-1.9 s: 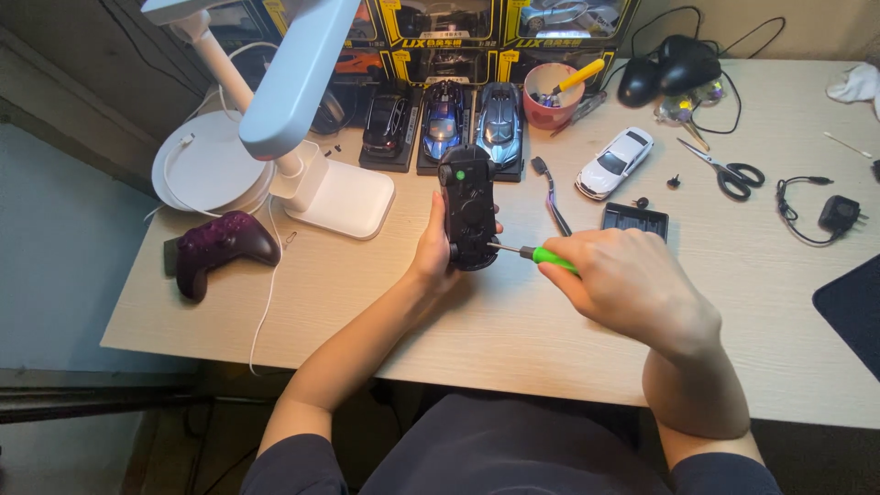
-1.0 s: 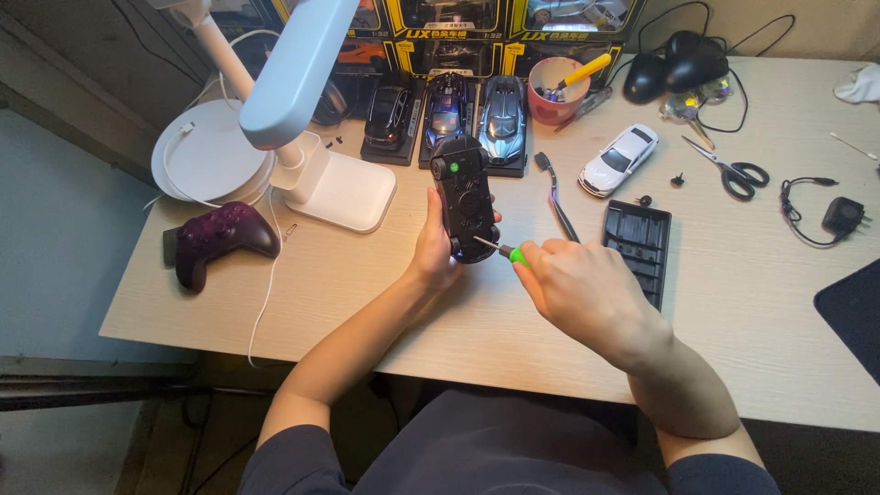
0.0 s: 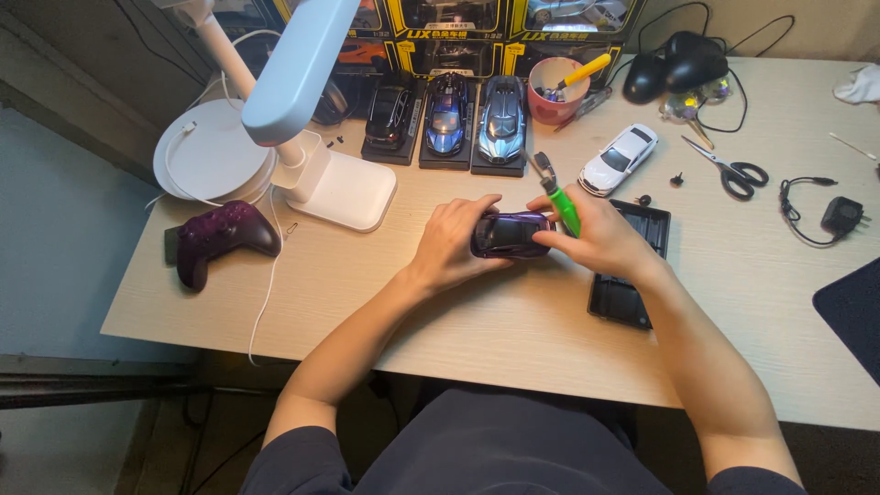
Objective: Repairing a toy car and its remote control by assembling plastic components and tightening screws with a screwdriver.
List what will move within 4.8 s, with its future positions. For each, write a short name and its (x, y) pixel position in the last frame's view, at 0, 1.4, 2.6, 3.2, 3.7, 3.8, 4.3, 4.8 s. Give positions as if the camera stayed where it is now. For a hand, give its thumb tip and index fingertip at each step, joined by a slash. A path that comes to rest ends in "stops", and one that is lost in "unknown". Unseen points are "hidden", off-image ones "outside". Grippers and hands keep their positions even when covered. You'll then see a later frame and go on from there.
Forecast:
purple toy car: (512, 235) (536, 267) (494, 244) (444, 190) (411, 180) (408, 183) (439, 214) (479, 238)
green-handled screwdriver: (561, 203) (561, 247) (643, 195) (635, 194) (628, 195) (625, 199) (601, 214) (764, 191)
left hand: (506, 261)/(498, 195) (457, 204)/(454, 195) (439, 229)/(436, 165) (451, 218)/(440, 157) (393, 177)/(407, 141) (379, 178)/(407, 143) (440, 192)/(461, 160) (488, 252)/(504, 224)
right hand: (533, 238)/(547, 205) (562, 299)/(581, 266) (609, 211)/(640, 204) (603, 213)/(636, 205) (597, 215)/(636, 215) (593, 216)/(632, 217) (582, 235)/(610, 229) (757, 194)/(772, 216)

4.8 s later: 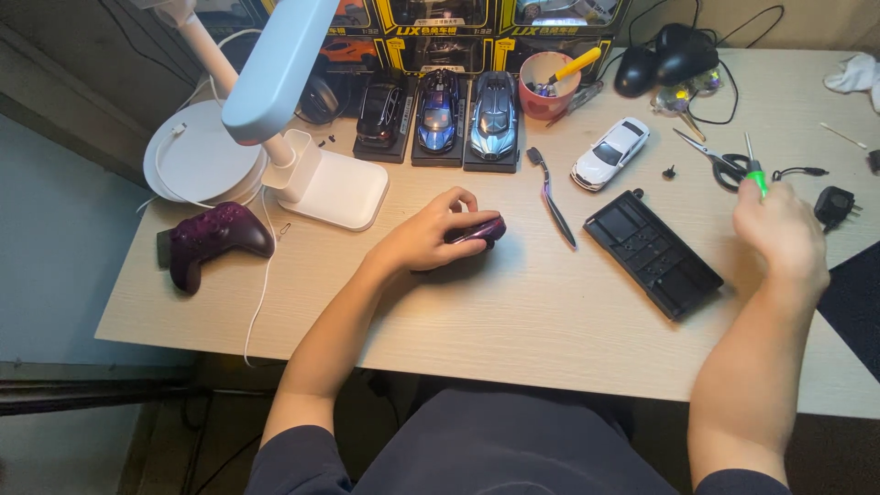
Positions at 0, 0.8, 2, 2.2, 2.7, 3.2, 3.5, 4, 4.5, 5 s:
purple toy car: (472, 232) (492, 244) (494, 234) (494, 234) (494, 236) (493, 235) (495, 236) (494, 236) (486, 234) (473, 221)
green-handled screwdriver: (756, 179) (722, 199) (701, 212) stops
black plastic display base: (653, 254) (653, 254) (526, 231) (524, 235) (516, 238) (516, 238) (518, 240) (515, 242) (512, 244) (502, 241)
left hand: (481, 246)/(497, 217) (497, 267)/(514, 241) (483, 213)/(492, 199) (483, 213)/(493, 199) (482, 211)/(489, 197) (481, 214)/(487, 195) (484, 217)/(490, 198) (487, 217)/(491, 198) (511, 251)/(487, 200) (498, 227)/(505, 215)
right hand: (749, 183)/(765, 204) (717, 212)/(741, 209) (528, 229)/(518, 198) (524, 233)/(515, 198) (517, 243)/(514, 201) (517, 241)/(513, 199) (519, 241)/(515, 199) (517, 241)/(510, 202) (509, 249)/(505, 211) (535, 223)/(510, 210)

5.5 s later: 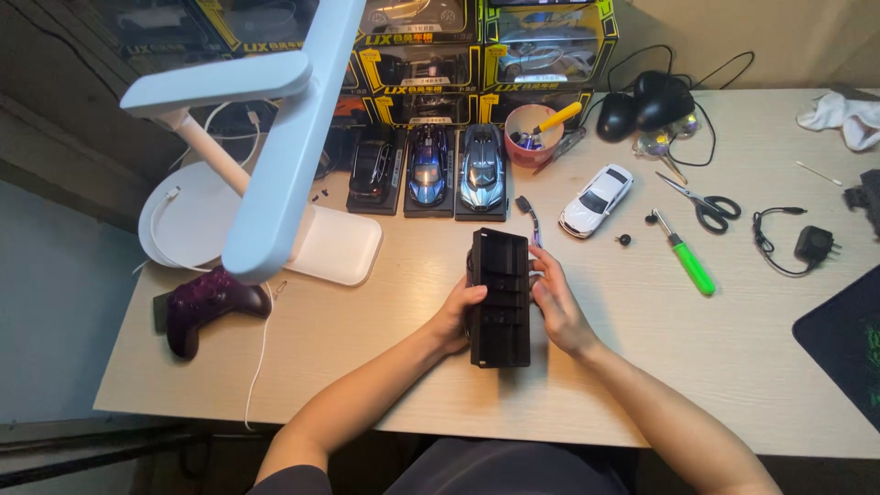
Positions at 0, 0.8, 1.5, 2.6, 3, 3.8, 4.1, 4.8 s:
purple toy car: (470, 272) hidden hidden (514, 290) stops
black plastic display base: (500, 298) (496, 282) (510, 292) (542, 289) stops
white and pale blue desk lamp: (291, 158) (291, 158) (291, 158) (293, 134) (256, 148) (305, 169) (283, 157) (310, 135)
left hand: (493, 284)/(505, 264) (479, 270)/(503, 253) (493, 287)/(509, 265) (234, 100)/(204, 67) (222, 102)/(200, 72) (232, 118)/(217, 87) (229, 98)/(198, 72) (212, 79)/(193, 72)
right hand: (539, 283)/(529, 249) (539, 266)/(528, 243) (536, 260)/(503, 250) (538, 268)/(507, 259) stops

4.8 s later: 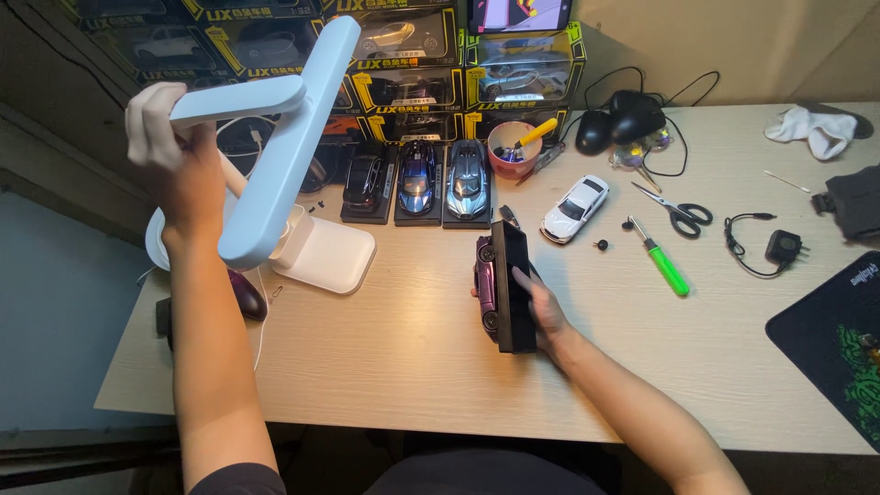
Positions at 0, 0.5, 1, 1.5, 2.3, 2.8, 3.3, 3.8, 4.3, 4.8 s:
black plastic display base: (516, 287) (515, 288) (515, 289) (486, 304) (477, 294) (477, 292) stops
white and pale blue desk lamp: (290, 148) (282, 162) (275, 172) stops
small black thumb screw: (601, 245) (601, 245) (601, 245) (601, 245) (601, 245) (601, 245) (604, 245) (599, 231) (600, 236) (499, 283)
left hand: (200, 100)/(184, 95) (208, 110)/(188, 97) (430, 274)/(394, 239) (458, 282)/(492, 287) (435, 268)/(489, 273) (439, 267)/(489, 271) stops
right hand: (510, 267)/(487, 260) (511, 267)/(485, 258) (505, 263)/(490, 253) (494, 288)/(497, 250) (577, 243)/(575, 248) (606, 260)/(621, 244) (609, 250)/(612, 236) (608, 247)/(608, 244) (594, 239)/(596, 226) (506, 287)/(507, 276)

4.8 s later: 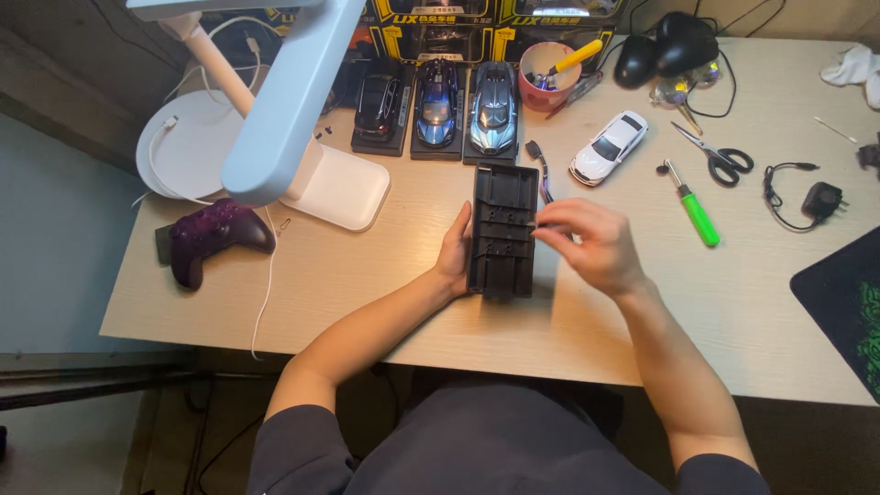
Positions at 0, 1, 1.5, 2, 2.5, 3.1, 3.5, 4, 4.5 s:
small black thumb screw: (531, 226) (490, 251) (489, 247) (493, 251) (495, 251) (497, 255) (492, 252) (497, 256) (496, 262)
left hand: (468, 206)/(512, 211) (472, 206)/(513, 213) (470, 205)/(515, 217) (477, 210)/(518, 225) (476, 209)/(521, 223) (482, 211)/(526, 228) stops
right hand: (539, 230)/(541, 218) (492, 253)/(489, 250) (493, 252)/(489, 244) (496, 247)/(498, 246) (499, 250)/(496, 246) (497, 257)/(503, 252) (491, 255)/(495, 247) (497, 261)/(499, 249) (497, 263)/(494, 255)

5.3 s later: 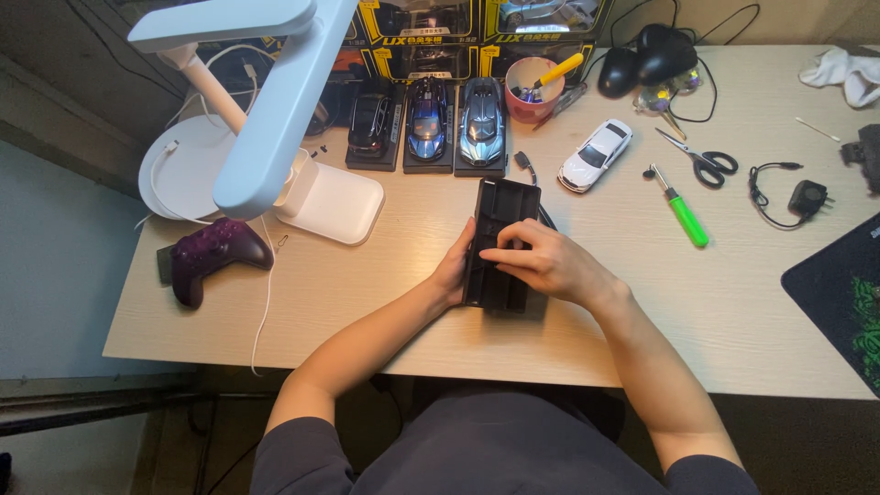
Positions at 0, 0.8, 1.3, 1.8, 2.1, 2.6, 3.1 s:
left hand: (471, 216)/(519, 230) (476, 221)/(520, 235) (481, 225)/(525, 237) stops
right hand: (496, 260)/(490, 254) (492, 261)/(505, 262) (498, 266)/(491, 262) (490, 270)/(494, 267) (490, 267)/(504, 265) (493, 270)/(491, 261) (487, 262)/(504, 266)

